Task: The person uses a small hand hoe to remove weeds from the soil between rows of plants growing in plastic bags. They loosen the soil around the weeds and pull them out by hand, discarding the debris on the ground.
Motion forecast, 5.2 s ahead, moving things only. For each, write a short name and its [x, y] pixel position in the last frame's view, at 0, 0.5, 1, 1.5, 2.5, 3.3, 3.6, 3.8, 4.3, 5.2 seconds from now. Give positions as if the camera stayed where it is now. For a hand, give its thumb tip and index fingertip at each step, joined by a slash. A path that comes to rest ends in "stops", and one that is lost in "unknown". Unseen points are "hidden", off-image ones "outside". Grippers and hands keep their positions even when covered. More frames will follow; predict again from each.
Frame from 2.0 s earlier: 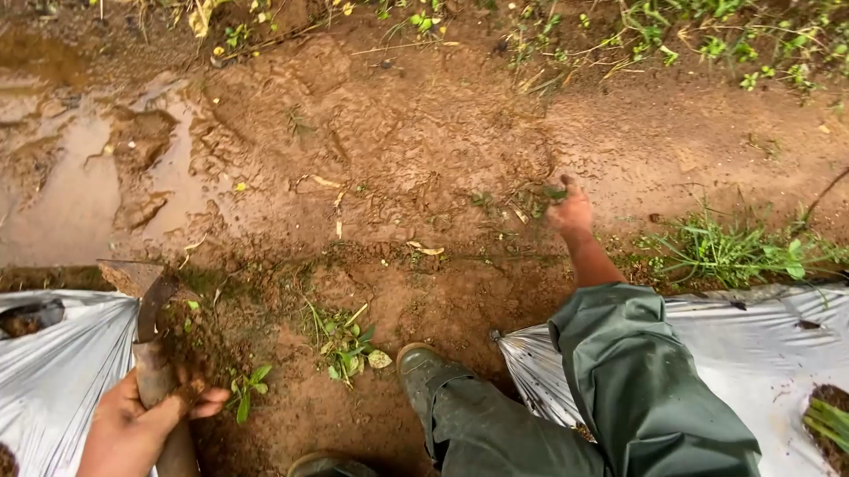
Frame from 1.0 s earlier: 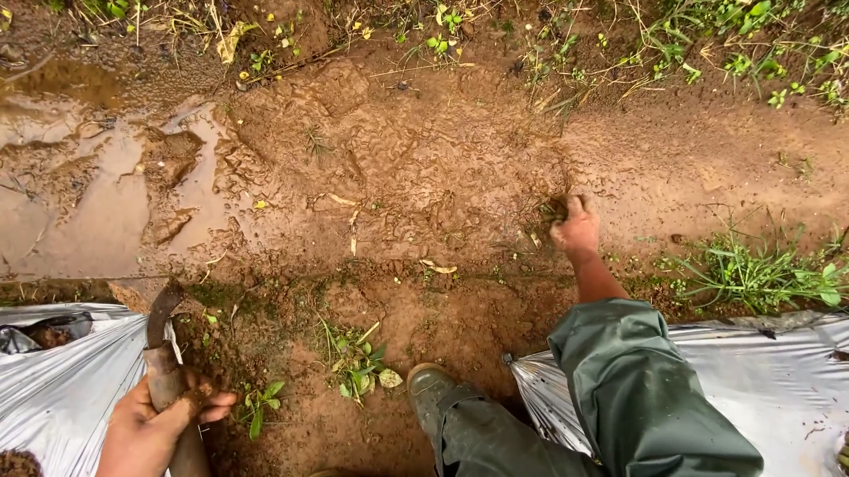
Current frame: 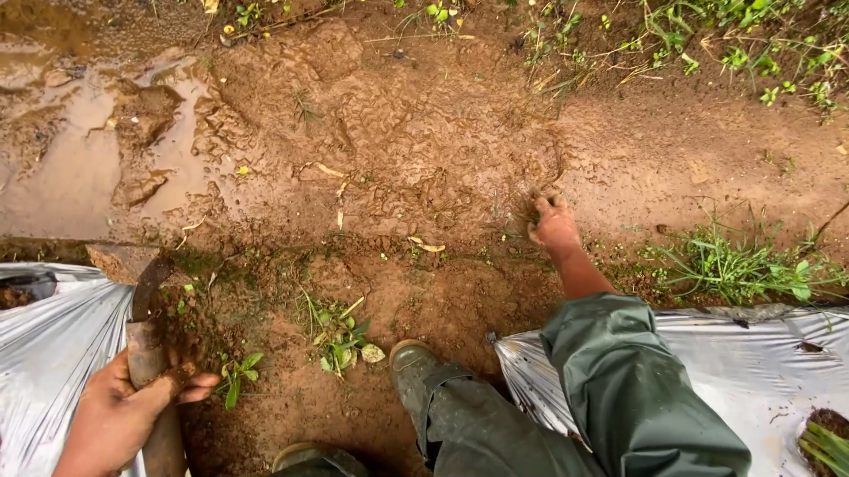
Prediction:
small hand hoe with wooden handle: [143, 329] [131, 344] [97, 390] [99, 395] [114, 403] [131, 389] [132, 389] [134, 385] [122, 387] [62, 409]
bunch of green weeds: [340, 339] [340, 339] [340, 339] [340, 339] [332, 368] [350, 357] [342, 315] [351, 340] [358, 333] [328, 338]
left hand: [182, 372]/[189, 366] [176, 389]/[177, 385] [146, 436]/[143, 430] [155, 449]/[157, 419] [153, 461]/[158, 417] [166, 447]/[162, 399] [166, 448]/[164, 399] [168, 448]/[168, 398] [162, 448]/[166, 405] [104, 476]/[110, 420]
right hand: [537, 229]/[535, 198] [482, 239]/[477, 222] [420, 253]/[400, 243] [396, 268]/[387, 257] [349, 360]/[335, 353] [345, 349]/[330, 345] [336, 367]/[324, 366] [325, 333]/[314, 333] [361, 349]/[336, 324] [324, 328]/[308, 322]

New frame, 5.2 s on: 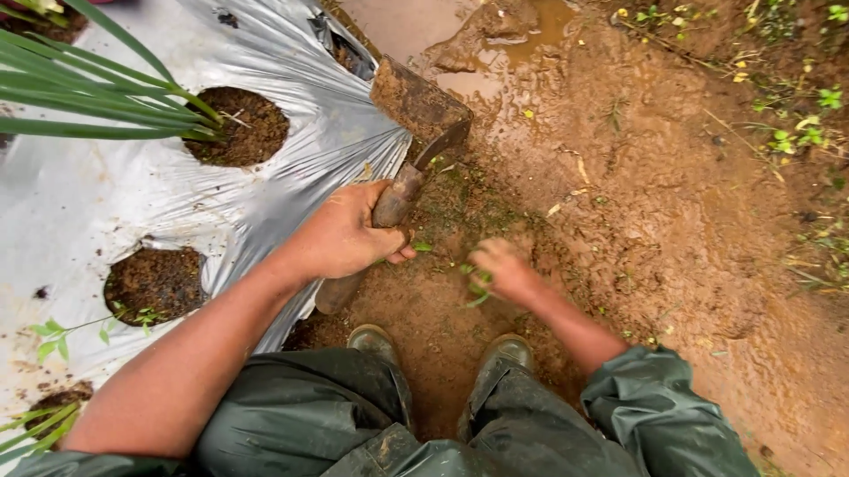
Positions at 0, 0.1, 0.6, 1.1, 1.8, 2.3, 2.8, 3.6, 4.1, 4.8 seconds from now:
small hand hoe with wooden handle: [409, 178] [403, 177] [402, 169] [414, 163] hidden hidden hidden outside outside outside
bunch of green weeds: [479, 281] [458, 287] [490, 267] [573, 213] outside hidden hidden outside outside outside
right hand: [475, 270]/[472, 256] [453, 275]/[449, 267] [496, 254]/[489, 247] [568, 211]/[588, 200] [328, 356]/[403, 257] unknown

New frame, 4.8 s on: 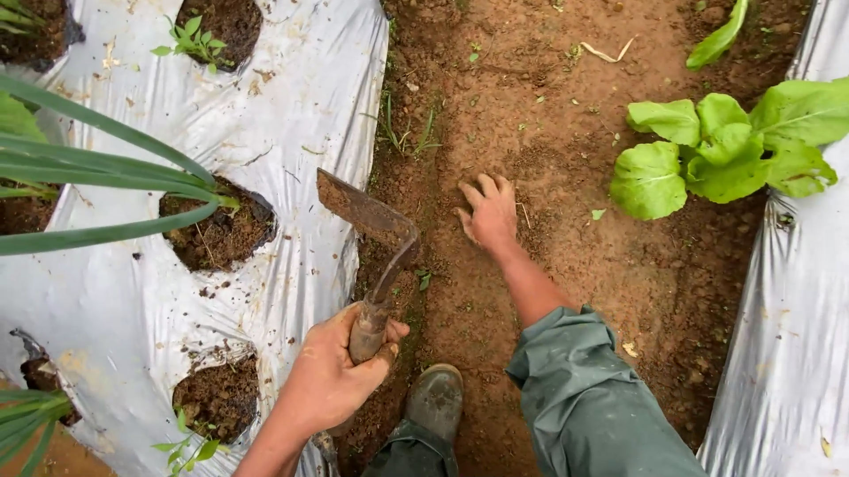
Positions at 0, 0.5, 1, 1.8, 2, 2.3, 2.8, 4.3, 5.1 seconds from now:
small hand hoe with wooden handle: [378, 298] [375, 291] [379, 296] [444, 320] [479, 329] [525, 331] [551, 336] [508, 333] [488, 323]
bunch of green weeds: [563, 359] [558, 372] [558, 372] [574, 389] [578, 403] [620, 398] [620, 398] [555, 366] [612, 339]
left hand: [386, 353]/[404, 329] [378, 346]/[396, 314] [381, 361]/[391, 336] [431, 365]/[430, 355] [465, 377]/[463, 352] [500, 389]/[498, 351] [533, 385]/[535, 365] [489, 377]/[479, 337] [472, 369]/[466, 338]
right hand: [461, 208]/[464, 181] [487, 300]/[490, 285] [518, 351]/[516, 342] [519, 324]/[524, 301] [540, 384]/[543, 361] [508, 360]/[514, 342] [629, 469]/[633, 461] [513, 384]/[530, 342] [582, 326]/[596, 323]

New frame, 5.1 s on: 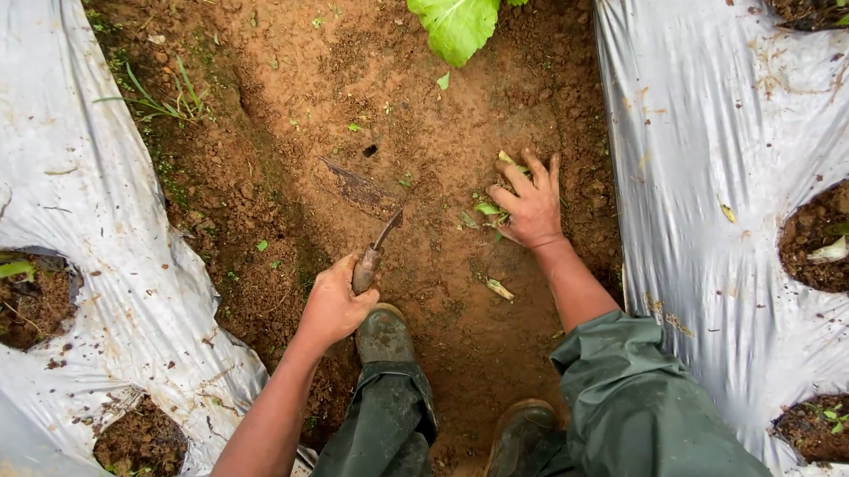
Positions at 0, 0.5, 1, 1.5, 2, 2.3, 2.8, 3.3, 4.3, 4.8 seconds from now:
small hand hoe with wooden handle: [375, 245] [376, 242] [368, 243] [360, 237] [203, 271] hidden hidden outside outside outside
bunch of green weeds: [501, 201] [492, 271] [460, 207] [473, 207] [592, 209] hidden hidden outside outside outside
left hand: [374, 297]/[364, 270] [376, 293]/[363, 263] [367, 297]/[361, 269] [360, 290]/[351, 261] [228, 340]/[212, 347] unknown
right hand: [481, 202]/[492, 192] [484, 299]/[484, 272] [444, 212]/[446, 189] [472, 193]/[474, 193] [576, 173]/[605, 180] unknown

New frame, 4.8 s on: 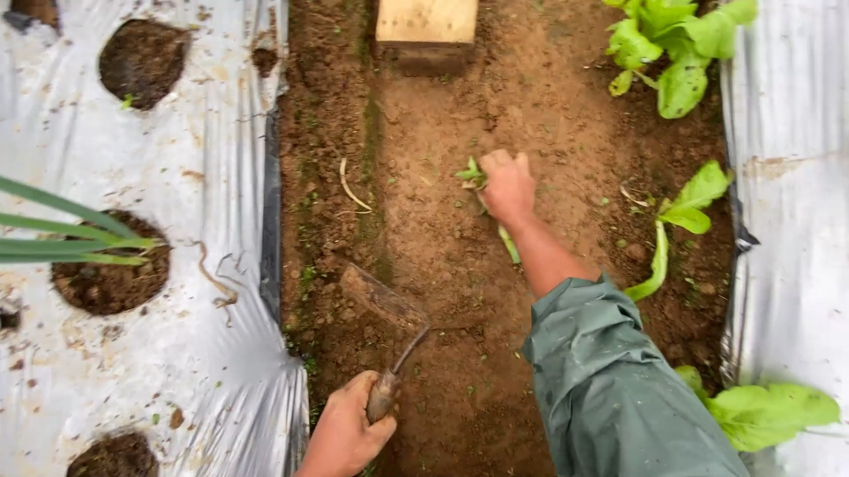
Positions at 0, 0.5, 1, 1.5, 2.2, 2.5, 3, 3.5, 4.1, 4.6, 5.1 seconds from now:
small hand hoe with wooden handle: [394, 368] [410, 360] [417, 361] [419, 354] [422, 360] [426, 362] [427, 363] [417, 367] [406, 372] [379, 364] [376, 374]
bunch of green weeds: [475, 178] [540, 247] [564, 215] [577, 203] [555, 227] [564, 243] [518, 286] [493, 310] [501, 269] [419, 321] [492, 280]
left hand: [389, 413]/[387, 393] [408, 406]/[411, 390] [414, 405]/[413, 374] [415, 402]/[423, 383] [420, 410]/[428, 390] [423, 411]/[431, 390] [423, 412]/[431, 392] [417, 425]/[408, 388] [406, 430]/[401, 393] [379, 423]/[378, 398] [377, 431]/[373, 404]
right hand: [475, 178]/[478, 167] [541, 247]/[545, 233] [552, 220]/[574, 216] [572, 222]/[590, 203] [551, 241]/[566, 229] [559, 254]/[584, 235] [524, 296]/[525, 254] [490, 319]/[497, 289] [499, 274]/[509, 268] [419, 315]/[419, 309] [489, 261]/[494, 262]

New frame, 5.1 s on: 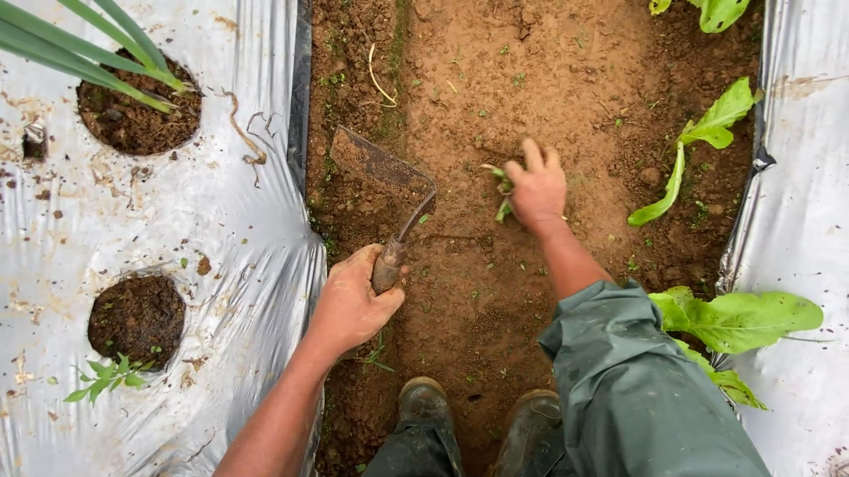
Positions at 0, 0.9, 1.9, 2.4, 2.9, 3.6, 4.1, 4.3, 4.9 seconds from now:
small hand hoe with wooden handle: [399, 238] [394, 234] [466, 219] [507, 220] [504, 214] [483, 213] [459, 225] stops
bunch of green weeds: [505, 191] [436, 287] [476, 290] [599, 256] [556, 279] [572, 251] [548, 259] [604, 255] [553, 248]
left hand: [399, 287]/[394, 267] [383, 302]/[370, 259] [455, 269]/[443, 250] [488, 277]/[481, 233] [486, 269]/[481, 236] [464, 274]/[458, 240] [443, 281]/[432, 246] stops
right hand: [505, 172]/[510, 172] [440, 289]/[435, 277] [491, 293]/[490, 279] [588, 263]/[608, 259] [539, 302]/[567, 270] [554, 269]/[570, 266] [548, 264]/[557, 253] [584, 263]/[632, 251] [551, 260]/[568, 249]

